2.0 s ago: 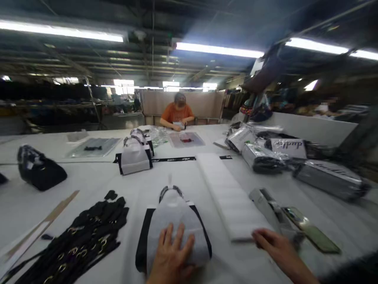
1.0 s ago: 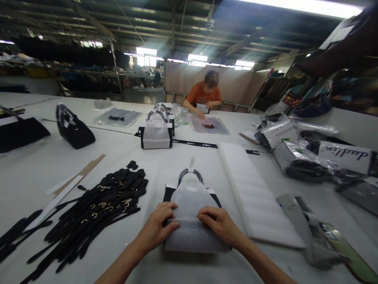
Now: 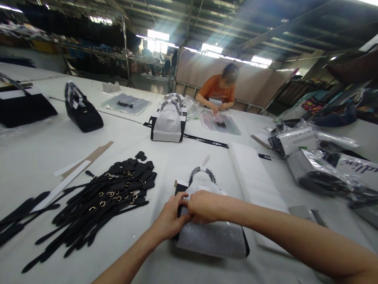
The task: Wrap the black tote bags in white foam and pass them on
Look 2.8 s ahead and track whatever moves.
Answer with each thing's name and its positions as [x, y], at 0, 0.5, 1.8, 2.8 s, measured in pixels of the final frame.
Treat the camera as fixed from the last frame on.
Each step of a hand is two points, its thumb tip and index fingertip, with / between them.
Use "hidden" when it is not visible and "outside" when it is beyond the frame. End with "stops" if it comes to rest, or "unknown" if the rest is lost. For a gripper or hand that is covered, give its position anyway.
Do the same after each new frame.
black tote bag wrapped in white foam: [208, 219] [206, 215] [214, 228] [212, 228]
left hand: [189, 216]/[190, 197] [193, 225]/[191, 196] [197, 227]/[198, 210] [220, 218]/[216, 196]
right hand: [192, 220]/[192, 215] [191, 215]/[198, 206] [282, 241]/[272, 232] [247, 194]/[232, 182]

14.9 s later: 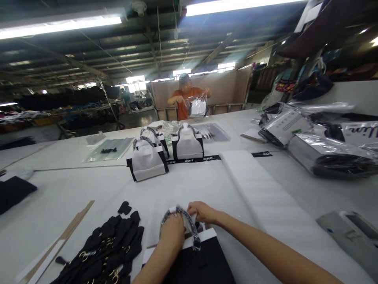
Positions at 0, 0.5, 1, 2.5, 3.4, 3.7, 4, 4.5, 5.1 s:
black tote bag: [192, 260] [191, 258] [191, 255] [180, 262] [177, 270] [175, 268] [179, 266] [176, 275] [180, 278]
white foam sheet: [180, 211] [187, 222] [186, 220] [181, 219] [173, 214] [170, 218] [168, 229] [164, 255] [172, 268]
left hand: [181, 226]/[178, 209] [178, 220]/[183, 218] [179, 224]/[185, 219] [185, 219]/[185, 226] [165, 219]/[162, 217] [163, 210]/[165, 211] [157, 241]/[165, 240] [157, 280]/[172, 264] outside
right hand: [198, 217]/[187, 219] [191, 225]/[187, 225] [191, 225]/[187, 223] [173, 262]/[172, 246] [174, 254]/[172, 240] [165, 255]/[167, 235] [168, 252]/[165, 230] [191, 251]/[181, 247] outside

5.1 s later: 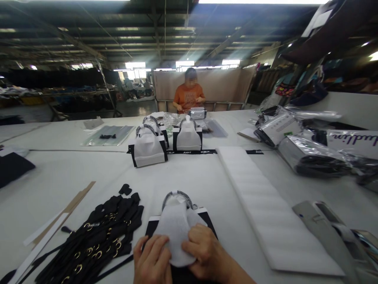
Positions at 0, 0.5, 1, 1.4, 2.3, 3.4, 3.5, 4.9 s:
black tote bag: [180, 241] [179, 249] [178, 255] [180, 266] [177, 256] [174, 258] [175, 255] [178, 256]
white foam sheet: [177, 229] [175, 226] [172, 229] [176, 235] [179, 269] [175, 260] [176, 259] [182, 253]
left hand: [163, 253]/[170, 256] [184, 272]/[180, 239] outside/[183, 252] outside/[198, 253] [183, 271]/[204, 260] [171, 238]/[174, 241] [172, 245]/[173, 249] [174, 253]/[189, 229]
right hand: [188, 253]/[191, 255] [183, 252]/[187, 257] outside outside outside [179, 249]/[186, 246] [179, 244]/[188, 242] [207, 258]/[197, 249]

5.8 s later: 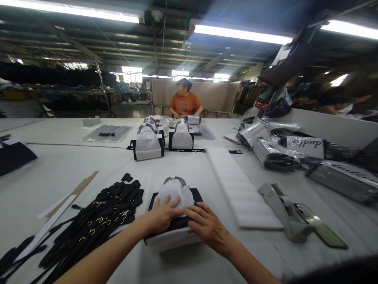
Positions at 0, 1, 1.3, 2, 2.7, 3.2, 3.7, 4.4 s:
white foam sheet: [176, 213] [175, 212] [176, 214] [177, 215] [183, 216] [183, 217] [182, 214] [180, 211]
left hand: [172, 215]/[188, 210] [166, 236]/[167, 220] [164, 222]/[165, 222] [167, 215]/[163, 216] [187, 215]/[187, 214] [187, 214]/[188, 209] [185, 211]/[187, 210] [187, 208]/[187, 213]
right hand: [190, 227]/[191, 229] [189, 211]/[190, 216] [188, 211]/[189, 214] [181, 213]/[188, 212] [203, 197]/[199, 199] [196, 202]/[198, 202] [193, 214]/[194, 209] [193, 207]/[193, 209]

